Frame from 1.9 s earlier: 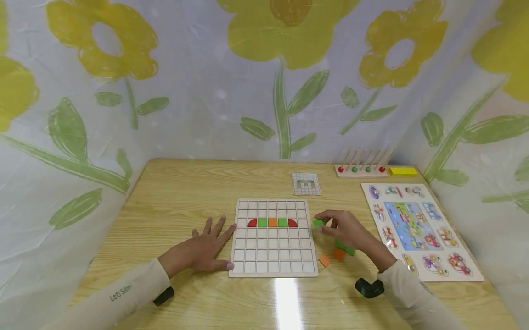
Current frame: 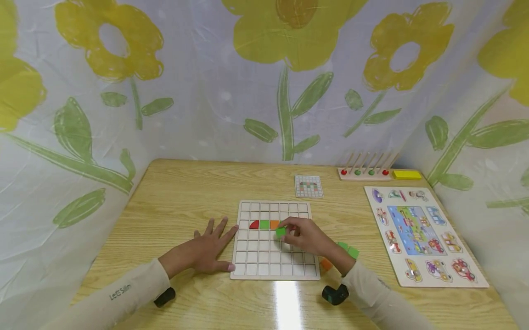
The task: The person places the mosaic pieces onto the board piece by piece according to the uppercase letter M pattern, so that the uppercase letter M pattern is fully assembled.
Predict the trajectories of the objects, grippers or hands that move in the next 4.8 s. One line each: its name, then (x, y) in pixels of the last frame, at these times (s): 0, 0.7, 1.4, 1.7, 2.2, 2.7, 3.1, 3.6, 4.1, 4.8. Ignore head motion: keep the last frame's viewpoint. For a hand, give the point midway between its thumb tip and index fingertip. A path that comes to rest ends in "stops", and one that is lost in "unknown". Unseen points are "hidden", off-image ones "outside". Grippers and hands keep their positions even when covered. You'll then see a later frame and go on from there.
green square mosaic tile: (280, 233) (272, 233) (263, 234) (260, 234) (256, 234) stops
right hand: (272, 233) (264, 233) (256, 232) (253, 234) (250, 233) (247, 234) (247, 235) (248, 233) (260, 224) (297, 228)

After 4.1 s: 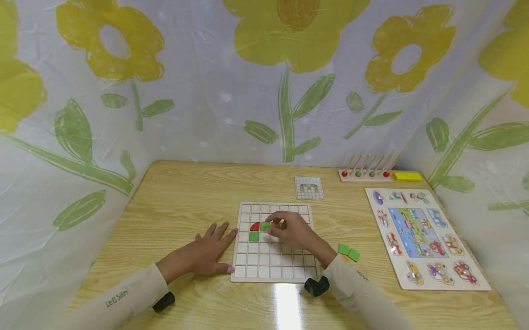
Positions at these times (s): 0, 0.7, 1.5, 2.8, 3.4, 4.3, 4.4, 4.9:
orange square mosaic tile: (328, 265) (328, 265) (328, 265) (328, 265) (329, 259) (322, 248) (320, 248) (309, 251)
right hand: (261, 226) (298, 230) (318, 257) (317, 262) (317, 256) (308, 247) (306, 247) (297, 251)

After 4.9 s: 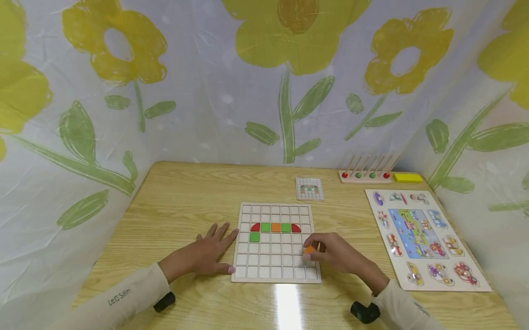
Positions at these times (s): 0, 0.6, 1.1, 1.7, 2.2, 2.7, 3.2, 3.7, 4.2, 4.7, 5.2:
orange square mosaic tile: (309, 250) (292, 251) (281, 252) (270, 250) (262, 248) (256, 247) stops
right hand: (297, 251) (283, 250) (273, 250) (263, 248) (257, 246) (251, 245) stops

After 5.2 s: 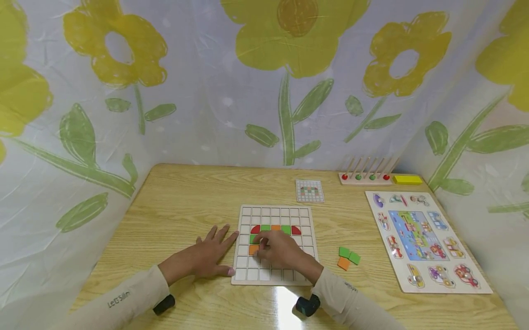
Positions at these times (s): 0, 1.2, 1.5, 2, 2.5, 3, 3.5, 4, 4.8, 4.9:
green square mosaic tile: (355, 258) (355, 258) (355, 258) (355, 258) (354, 257) (355, 257) (356, 256) (355, 252) (348, 243) (346, 241)
right hand: (249, 248) (309, 238) (327, 243) (344, 252) (346, 255) (345, 255) (345, 256) (344, 251) (336, 241) (334, 240)

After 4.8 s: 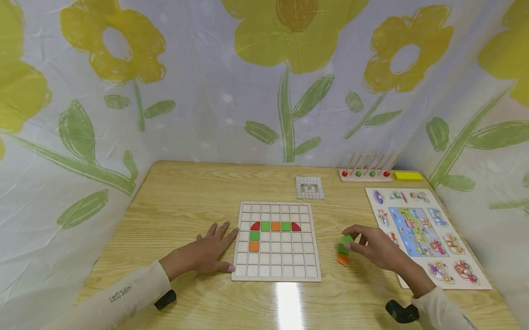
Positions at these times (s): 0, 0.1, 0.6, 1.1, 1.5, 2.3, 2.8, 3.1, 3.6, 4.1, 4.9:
green square mosaic tile: (347, 240) (345, 238) (332, 236) (315, 236) (305, 237) (293, 238) (286, 238) (281, 237) (278, 235) stops
right hand: (335, 238) (333, 237) (321, 235) (305, 236) (296, 237) (285, 237) (278, 237) (274, 236) (270, 233) stops

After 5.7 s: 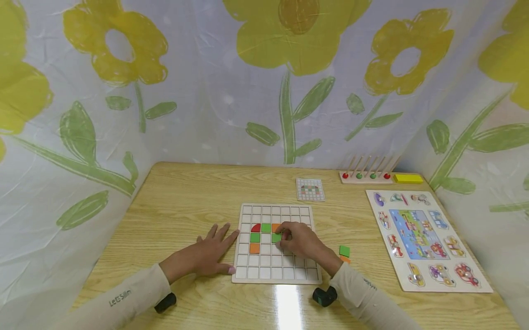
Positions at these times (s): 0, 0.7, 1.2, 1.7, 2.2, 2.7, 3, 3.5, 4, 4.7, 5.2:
green square mosaic tile: (344, 251) (344, 251) (344, 251) (344, 251) (345, 250) (344, 249) (345, 249) (347, 244) (342, 243) (331, 243) (322, 241)
right hand: (270, 238) (291, 232) (318, 237) (333, 245) (334, 247) (333, 247) (333, 248) (333, 244) (329, 243) (319, 243) (313, 241)

